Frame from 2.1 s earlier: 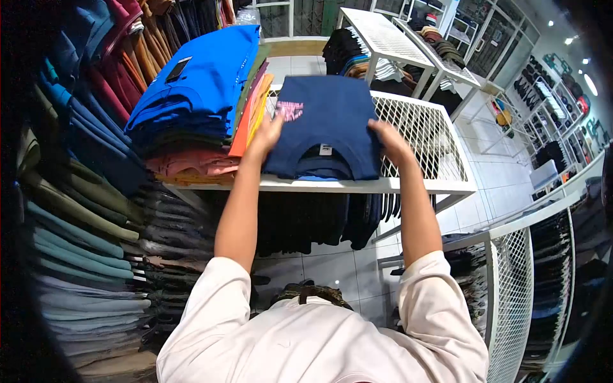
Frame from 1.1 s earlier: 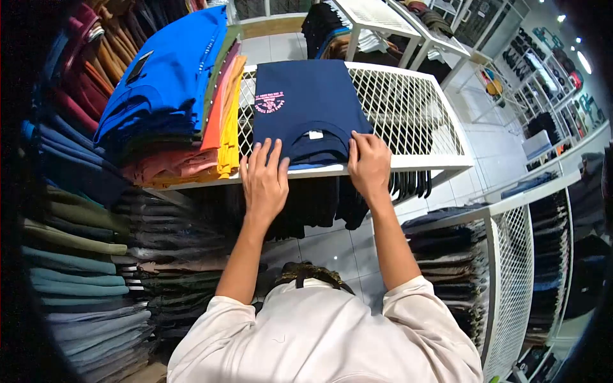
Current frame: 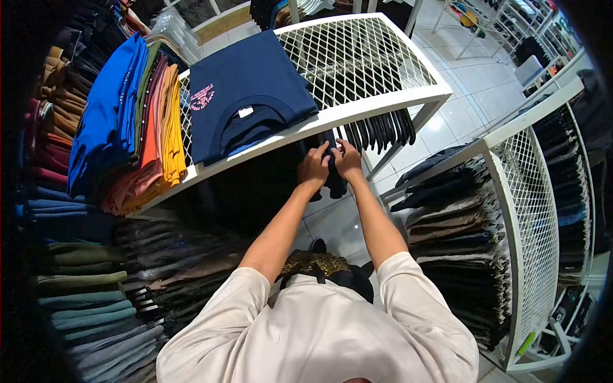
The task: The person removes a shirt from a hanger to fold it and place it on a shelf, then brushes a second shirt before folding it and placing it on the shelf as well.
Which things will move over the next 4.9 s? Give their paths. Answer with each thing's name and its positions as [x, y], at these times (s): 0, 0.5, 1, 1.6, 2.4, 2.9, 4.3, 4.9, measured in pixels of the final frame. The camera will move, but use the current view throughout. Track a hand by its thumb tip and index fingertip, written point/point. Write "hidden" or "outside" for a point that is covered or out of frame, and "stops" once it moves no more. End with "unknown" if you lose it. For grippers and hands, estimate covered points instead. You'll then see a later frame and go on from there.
navy T-shirt with white lettering: [333, 168] [335, 169] [348, 179] [383, 219] [482, 343] [506, 358] [490, 366] [470, 365]
black clothes hanger: hidden hidden hidden [402, 187] [515, 325] [536, 335] [524, 341] [504, 338]
green clothes brush: [526, 344] [526, 344] [526, 344] [526, 344] [526, 344] [526, 344] outside outside
left hand: [328, 157]/[326, 142] [329, 159]/[330, 145] [337, 165]/[335, 150] [372, 201]/[369, 178] [511, 334]/[522, 323] [533, 343]/[534, 330] [522, 349]/[519, 337] [501, 348]/[495, 336]
right hand: [333, 148]/[335, 141] [339, 149]/[341, 143] [362, 185]/[365, 178] [424, 253]/[426, 245] [499, 364]/[505, 358] [523, 364]/[524, 359] [499, 376]/outside [480, 380]/outside

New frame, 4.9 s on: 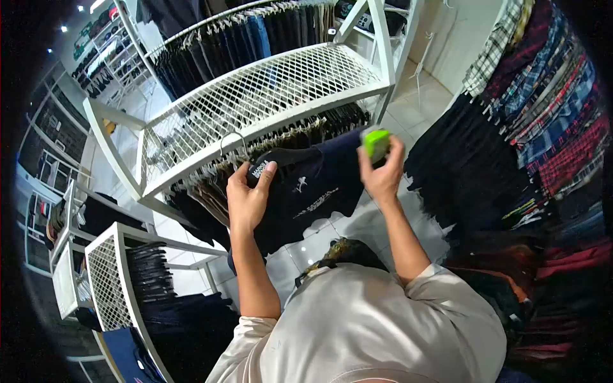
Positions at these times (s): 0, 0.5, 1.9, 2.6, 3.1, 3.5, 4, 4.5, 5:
navy T-shirt with white lettering: [308, 196] [308, 195] [204, 319] [196, 285] [211, 258] [258, 212] [332, 197] [372, 202] [330, 202]
black clothes hanger: [262, 164] [260, 165] [220, 279] [217, 283] [233, 263] [267, 221] [325, 154] [381, 136] [304, 146]
green clothes brush: [376, 145] [367, 139] [209, 233] [240, 157] [291, 144] [327, 148] [383, 169] [409, 183] [367, 150]
left hand: [274, 164]/[264, 177] [271, 162]/[261, 175] [217, 290]/[209, 270] [213, 293]/[210, 279] [224, 271]/[226, 255] [259, 227]/[271, 209] [332, 169]/[314, 150] [400, 153]/[373, 125] [310, 149]/[304, 158]
right hand: [361, 150]/[387, 135] [354, 145]/[377, 129] [219, 238]/[197, 217] [238, 161]/[239, 142] [287, 147]/[291, 127] [324, 158]/[326, 132] [376, 197]/[369, 160] [386, 205]/[401, 168] [355, 157]/[380, 129]

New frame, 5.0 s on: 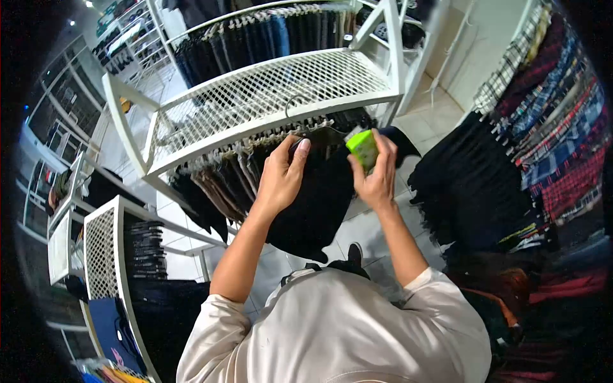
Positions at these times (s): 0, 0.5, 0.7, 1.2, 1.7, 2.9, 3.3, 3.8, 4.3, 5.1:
navy T-shirt with white lettering: [321, 196] [249, 219] [226, 232] [210, 289] [219, 306] [213, 284] [192, 303] [184, 294] [182, 271] [251, 202]
black clothes hanger: [302, 140] [206, 185] [175, 222] [171, 300] [179, 322] [198, 289] [206, 288] [205, 284] [208, 265] [210, 171]
green clothes brush: [362, 149] [267, 175] [288, 139] [213, 188] [206, 199] [188, 228] [187, 198] [192, 194] [208, 185] [345, 134]
left hand: [307, 143]/[301, 152] [197, 186]/[209, 198] [168, 228]/[182, 235] [168, 305]/[185, 308] [177, 330]/[193, 328] [201, 305]/[186, 287] [205, 303]/[198, 291] [202, 298]/[200, 287] [199, 277]/[202, 269] [208, 179]/[208, 179]
right hand: [352, 156]/[377, 131] [263, 187]/[269, 152] [277, 147]/[293, 126] [207, 200]/[210, 174] [202, 210]/[202, 184] [196, 236]/[171, 211] [189, 209]/[176, 184] [194, 205]/[180, 179] [211, 198]/[199, 170] [333, 139]/[356, 126]

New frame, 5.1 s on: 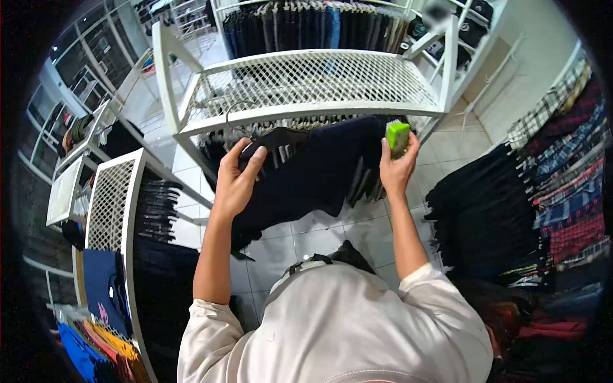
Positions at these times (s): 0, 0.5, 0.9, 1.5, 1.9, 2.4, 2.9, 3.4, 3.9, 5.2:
navy T-shirt with white lettering: [302, 182] [356, 140] [380, 110] [372, 104] [331, 139] [264, 209] [213, 226] [270, 185] [315, 124] [297, 92]
black clothes hanger: [265, 142] [342, 90] [365, 68] [360, 73] [303, 105] [221, 177] [197, 166] [244, 114] [312, 46] [291, 45]
green clothes brush: [397, 138] [443, 125] [439, 104] [409, 81] [410, 85] stops
left hand: [263, 149]/[259, 149] [344, 89]/[333, 93] [366, 68]/[358, 78] [366, 72]/[355, 80] [314, 108]/[298, 107] [230, 162]/[213, 164] [184, 196]/[173, 183] [223, 141]/[213, 131] [250, 84]/[231, 91] [254, 51]/[248, 63]
right hand: [385, 140]/[408, 132] [432, 121]/[453, 121] [434, 101]/[447, 97] [405, 80]/[415, 72] [364, 119]/[358, 117] [241, 195]/[238, 185] [232, 150]/[224, 131] [313, 114]/[316, 103] [372, 76]/[380, 73] [295, 35]/[301, 30]

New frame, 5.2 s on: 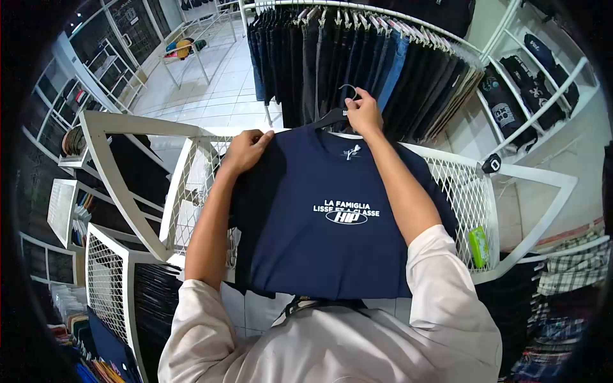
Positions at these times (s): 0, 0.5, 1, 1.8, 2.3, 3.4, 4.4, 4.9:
navy T-shirt with white lettering: [330, 218] [329, 220] [334, 224] [347, 218] [348, 217] [358, 226] [352, 235] [351, 256]
black clothes hanger: [337, 116] [337, 136] hidden hidden hidden hidden hidden hidden
left hand: [272, 132]/[263, 143] [263, 126]/[259, 138] [263, 123]/[255, 135] [267, 110]/[260, 116] [317, 177]/[306, 174] [332, 209]/[314, 201] [337, 213]/[314, 220] [319, 256]/[310, 254]
right hand: [347, 100]/[357, 90] [337, 121]/[339, 105] [330, 154]/[330, 152] [419, 128]/[420, 132] [419, 161]/[425, 159] [434, 187]/[437, 184] [363, 188]/[377, 189] [383, 241]/[394, 226]

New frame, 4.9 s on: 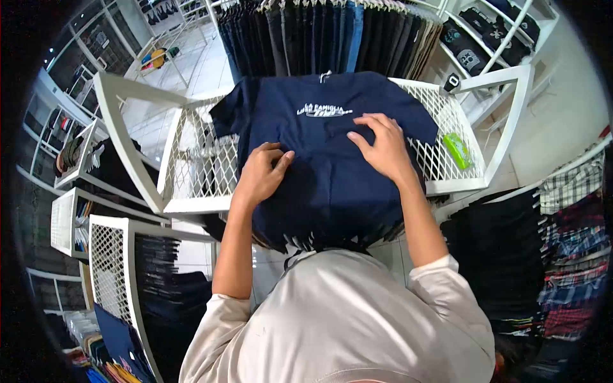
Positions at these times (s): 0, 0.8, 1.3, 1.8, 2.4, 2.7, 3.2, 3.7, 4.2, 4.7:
navy T-shirt with white lettering: [326, 153] [325, 187] [328, 169] [329, 202] [329, 203] [328, 203] [329, 204] [327, 193] [327, 174] [322, 155]
left hand: [296, 158]/[291, 165] [266, 230]/[258, 231] [301, 230]/[290, 231] [281, 249]/[280, 251] [331, 289]/[303, 262] [334, 278]/[329, 266] [332, 282]/[332, 264] [292, 236]/[283, 229] [265, 206]/[265, 180] [264, 172]/[268, 153]
right hand: [352, 135]/[359, 123] [339, 233]/[348, 223] [334, 250]/[337, 242] [334, 264]/[341, 250] [366, 278]/[368, 276] [363, 277]/[367, 275] [367, 272]/[371, 270] [354, 256]/[361, 238] [373, 197]/[372, 185] [330, 166]/[340, 152]

